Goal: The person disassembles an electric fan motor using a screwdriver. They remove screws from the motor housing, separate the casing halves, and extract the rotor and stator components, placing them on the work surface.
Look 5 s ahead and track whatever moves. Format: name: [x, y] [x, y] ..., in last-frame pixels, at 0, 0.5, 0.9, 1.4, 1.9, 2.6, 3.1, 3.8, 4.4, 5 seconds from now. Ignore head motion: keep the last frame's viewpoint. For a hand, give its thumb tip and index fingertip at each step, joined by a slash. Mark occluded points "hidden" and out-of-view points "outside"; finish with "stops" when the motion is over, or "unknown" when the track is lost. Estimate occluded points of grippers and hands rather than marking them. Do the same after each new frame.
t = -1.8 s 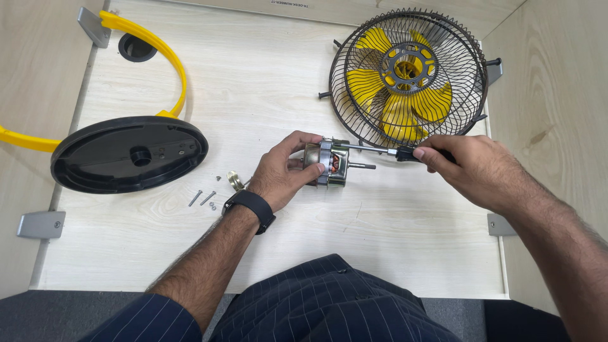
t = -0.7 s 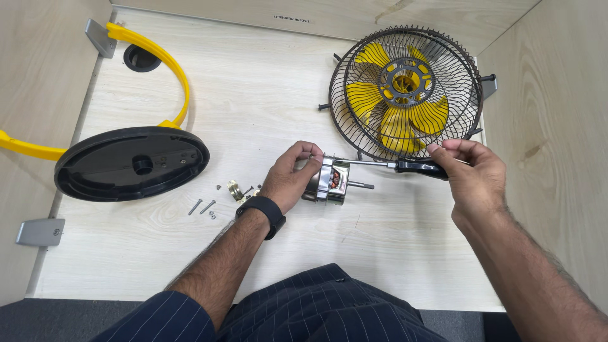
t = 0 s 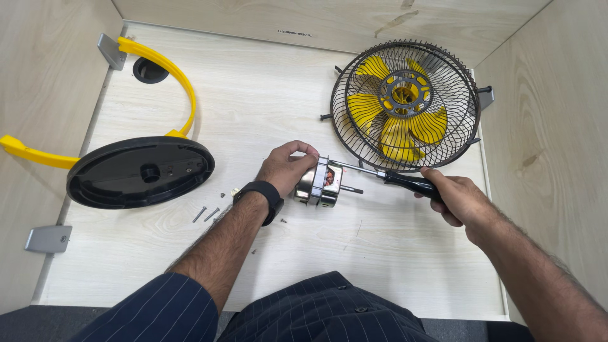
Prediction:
black-handled screwdriver: [389, 177] [397, 166] [395, 171] [395, 170] [398, 164] [399, 178] [400, 178] [389, 196] [398, 183] [392, 188]
right hand: [433, 173]/[424, 200] [430, 166]/[433, 162] [456, 149]/[445, 144] [443, 145]/[451, 173] [431, 151]/[433, 151] [454, 150]/[451, 194] [431, 180]/[435, 182] [411, 210]/[417, 206] [421, 194]/[426, 193] [413, 201]/[418, 197]

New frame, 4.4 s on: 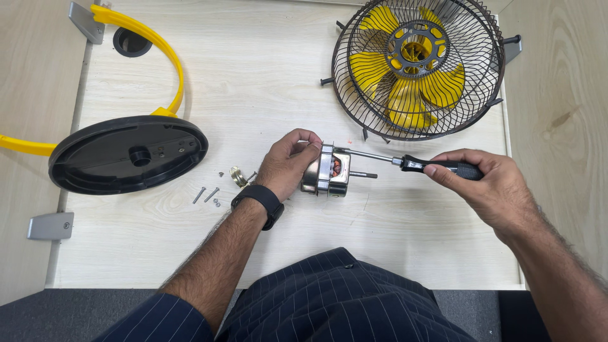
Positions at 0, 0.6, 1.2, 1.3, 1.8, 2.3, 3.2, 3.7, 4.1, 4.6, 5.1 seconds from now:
black-handled screwdriver: [408, 163] [401, 168] [403, 171] [404, 170] [406, 168] [412, 160] [408, 159] [411, 150] [411, 158] [408, 150] [413, 154]
right hand: [433, 174]/[438, 172] [423, 182]/[430, 176] [424, 183]/[428, 179] [427, 183]/[433, 178] [456, 159]/[448, 186] [436, 167]/[443, 157] [458, 138]/[464, 159] [473, 125]/[468, 135] [493, 124]/[455, 138] [450, 140]/[455, 145] [488, 112]/[491, 111]

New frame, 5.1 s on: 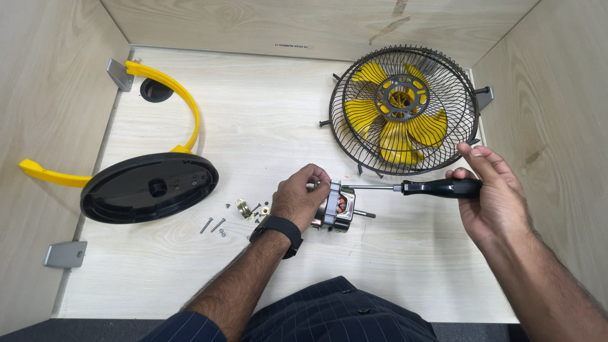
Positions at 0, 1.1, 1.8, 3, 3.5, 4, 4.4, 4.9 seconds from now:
black-handled screwdriver: [409, 188] [407, 182] [397, 189] [394, 185] [396, 181] [399, 181] [399, 186] [397, 179]
metal fan motor: [333, 207] [335, 208] [329, 201] [321, 200] stops
left hand: [327, 183]/[326, 185] [327, 186]/[328, 187] [318, 181]/[318, 182] stops
right hand: [476, 151]/[478, 150] [428, 186]/[440, 168] [447, 175]/[429, 178] [443, 161]/[434, 165] [428, 177]/[439, 184] [469, 145]/[462, 152] [468, 153]/[435, 169] [434, 167]/[436, 174]

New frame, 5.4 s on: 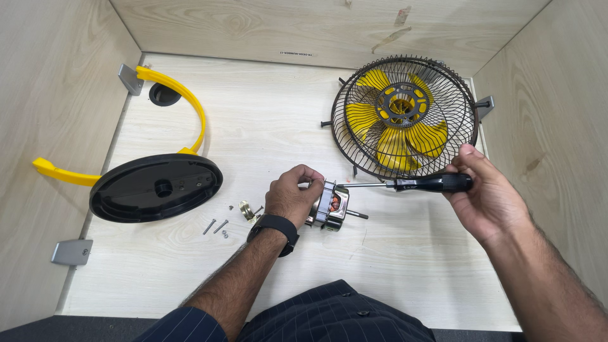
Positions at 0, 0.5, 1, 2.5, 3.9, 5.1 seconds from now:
black-handled screwdriver: [402, 184] [401, 189] [402, 179] [391, 180] [391, 178] [397, 172]
right hand: [465, 148]/[462, 150] [458, 159]/[443, 203] [438, 179]/[439, 169] [423, 162]/[426, 173] [429, 160]/[429, 156] [436, 154]/[438, 159]

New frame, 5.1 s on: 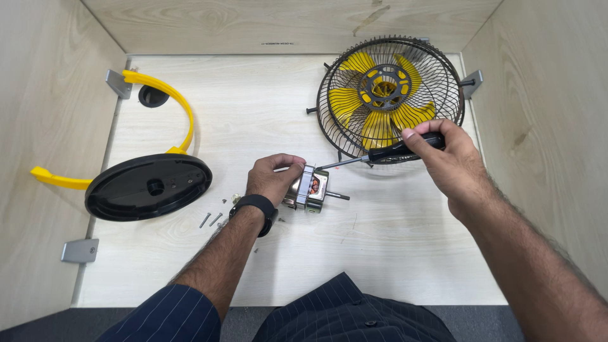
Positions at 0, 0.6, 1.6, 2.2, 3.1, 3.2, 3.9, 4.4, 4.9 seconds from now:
black-handled screwdriver: [376, 155] [376, 171] [359, 150] [329, 156] [329, 162] [328, 163] [328, 168] stops
metal fan motor: [306, 188] [308, 192] [306, 193] [309, 193] [308, 197] stops
left hand: [300, 167]/[301, 167] [302, 170]/[305, 171] [303, 169]/[305, 173] [302, 171]/[301, 171] [304, 169]/[300, 175] [305, 169]/[299, 174] [300, 168]/[308, 174] [304, 167]/[304, 179] [303, 180]/[305, 179]
right hand: [412, 134]/[416, 139] [419, 147]/[421, 145] [353, 178]/[353, 175] [324, 172]/[326, 179] [323, 177]/[326, 186] [324, 177]/[327, 184] [323, 182]/[330, 187] stops

